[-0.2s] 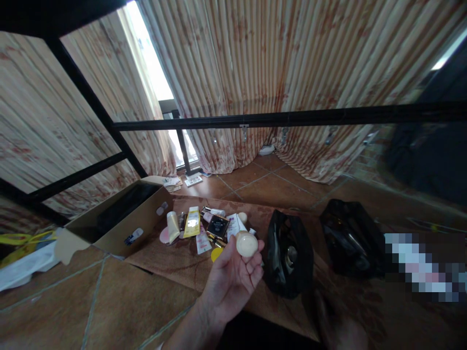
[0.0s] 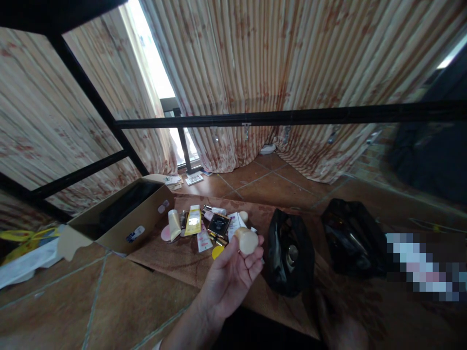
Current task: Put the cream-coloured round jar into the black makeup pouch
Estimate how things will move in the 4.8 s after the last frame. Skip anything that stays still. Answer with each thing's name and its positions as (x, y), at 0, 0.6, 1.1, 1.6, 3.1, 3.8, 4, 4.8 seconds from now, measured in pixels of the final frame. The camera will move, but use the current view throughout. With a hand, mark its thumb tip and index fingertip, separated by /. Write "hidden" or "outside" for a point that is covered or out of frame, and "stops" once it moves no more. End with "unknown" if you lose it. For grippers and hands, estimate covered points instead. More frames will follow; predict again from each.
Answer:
cream-coloured round jar: (247, 241) (243, 242) (251, 250) (247, 257) (248, 263) (261, 258) (261, 257) (256, 255)
left hand: (237, 238)/(252, 236) (255, 257)/(241, 232) (254, 263)/(245, 235) (253, 269)/(254, 254) (253, 276)/(257, 264) (262, 268)/(261, 243) (263, 268)/(261, 244) (260, 266)/(256, 244)

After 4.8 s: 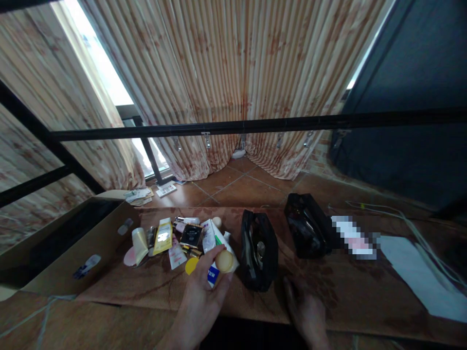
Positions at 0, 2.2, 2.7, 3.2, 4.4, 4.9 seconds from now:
cream-coloured round jar: (225, 261) (199, 268) (221, 252) (233, 246) (236, 249) (234, 254)
left hand: (229, 272)/(225, 249) (203, 270)/(208, 267) (212, 247)/(221, 245) (237, 254)/(228, 234) (239, 260)/(235, 241) (242, 262)/(232, 250)

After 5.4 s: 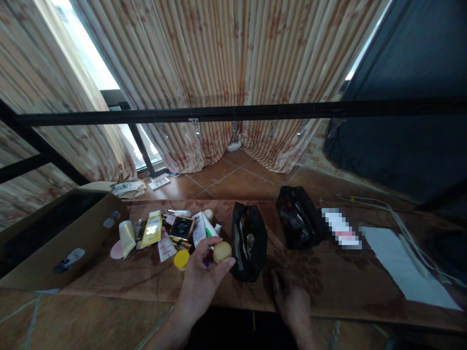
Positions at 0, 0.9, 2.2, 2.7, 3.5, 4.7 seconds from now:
cream-coloured round jar: (222, 252) (230, 235) hidden (249, 228) stops
black makeup pouch: (248, 242) (248, 242) (248, 242) (248, 242) (253, 247) (260, 237)
left hand: (232, 259)/(222, 245) (232, 243)/(236, 226) (248, 226)/(251, 221) (228, 246)/(225, 232) (241, 288)/(242, 263) (280, 276)/(282, 246)
right hand: (275, 275)/(273, 273) (275, 276)/(272, 273) (274, 275)/(271, 274) (274, 274)/(272, 274) (254, 288)/(269, 271) (269, 275)/(274, 263)

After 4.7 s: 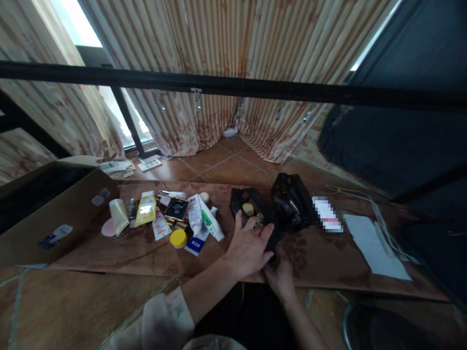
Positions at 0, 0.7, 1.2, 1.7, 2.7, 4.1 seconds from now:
black makeup pouch: (255, 219) (258, 227) (247, 262) (240, 261) (254, 230) (238, 237)
left hand: (273, 253)/(277, 226) (245, 262)/(263, 262) (223, 303)/(229, 268) (220, 284)/(227, 275) (246, 197)/(256, 196) (245, 271)/(228, 241)
right hand: (261, 253)/(266, 243) (263, 264)/(256, 260) (254, 210)/(250, 202) (241, 212)/(244, 220) (259, 261)/(261, 264) (253, 265)/(263, 253)

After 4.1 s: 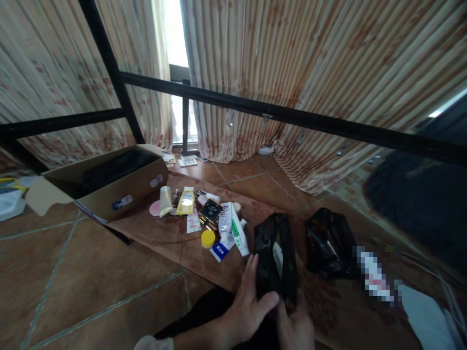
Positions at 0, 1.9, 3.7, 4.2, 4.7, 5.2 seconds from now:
black makeup pouch: (277, 259) (277, 251) (278, 247) (282, 246) stops
left hand: (273, 297)/(256, 258) (265, 286)/(256, 250) (262, 284)/(261, 250) (264, 282)/(261, 250) (266, 275)/(262, 252) (264, 274)/(261, 251)
right hand: (277, 294)/(287, 285) (269, 288)/(278, 285) (272, 289)/(281, 288) (291, 298)/(293, 303) (303, 287)/(308, 288) (309, 285)/(310, 286)

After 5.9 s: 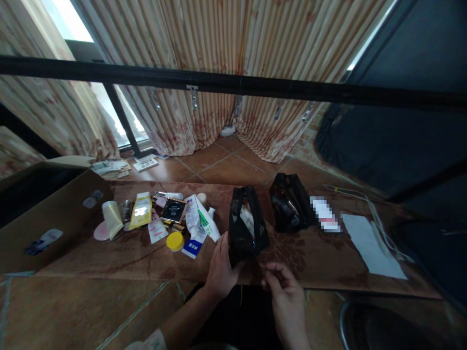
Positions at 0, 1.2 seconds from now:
black makeup pouch: (247, 224) (256, 208)
left hand: (238, 262)/(227, 233) (248, 236)/(241, 206)
right hand: (267, 270)/(266, 268) (260, 237)/(265, 228)

